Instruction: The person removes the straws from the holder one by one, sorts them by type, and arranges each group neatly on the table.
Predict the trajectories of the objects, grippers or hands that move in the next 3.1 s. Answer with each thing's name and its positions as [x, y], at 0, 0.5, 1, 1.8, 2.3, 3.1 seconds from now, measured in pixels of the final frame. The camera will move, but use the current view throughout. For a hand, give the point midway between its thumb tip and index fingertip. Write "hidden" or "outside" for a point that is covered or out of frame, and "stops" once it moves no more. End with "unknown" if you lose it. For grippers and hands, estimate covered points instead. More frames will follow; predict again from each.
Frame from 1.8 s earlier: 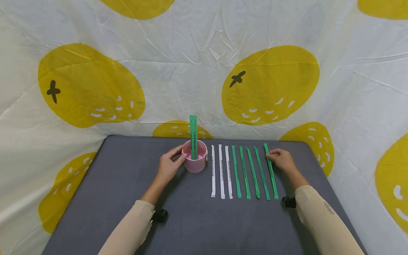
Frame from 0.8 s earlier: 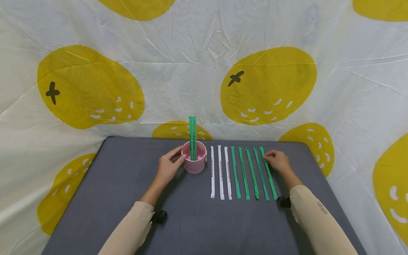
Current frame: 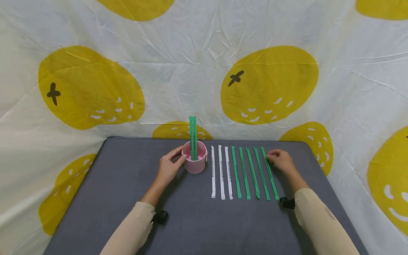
right hand: [272, 156] [264, 143] [238, 136] [203, 129] [197, 131] [202, 124]

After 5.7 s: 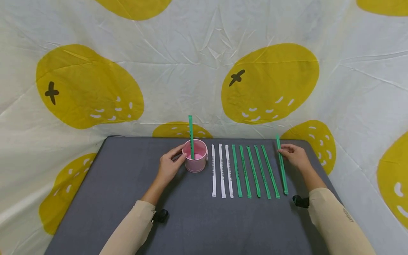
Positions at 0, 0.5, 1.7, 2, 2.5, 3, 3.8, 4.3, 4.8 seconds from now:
green wrapped straw: [282, 166] [279, 168] [280, 171] stops
right hand: [284, 149] [283, 153] [282, 157] [281, 158] [281, 157] [267, 145] [218, 133] [200, 131] [193, 133]

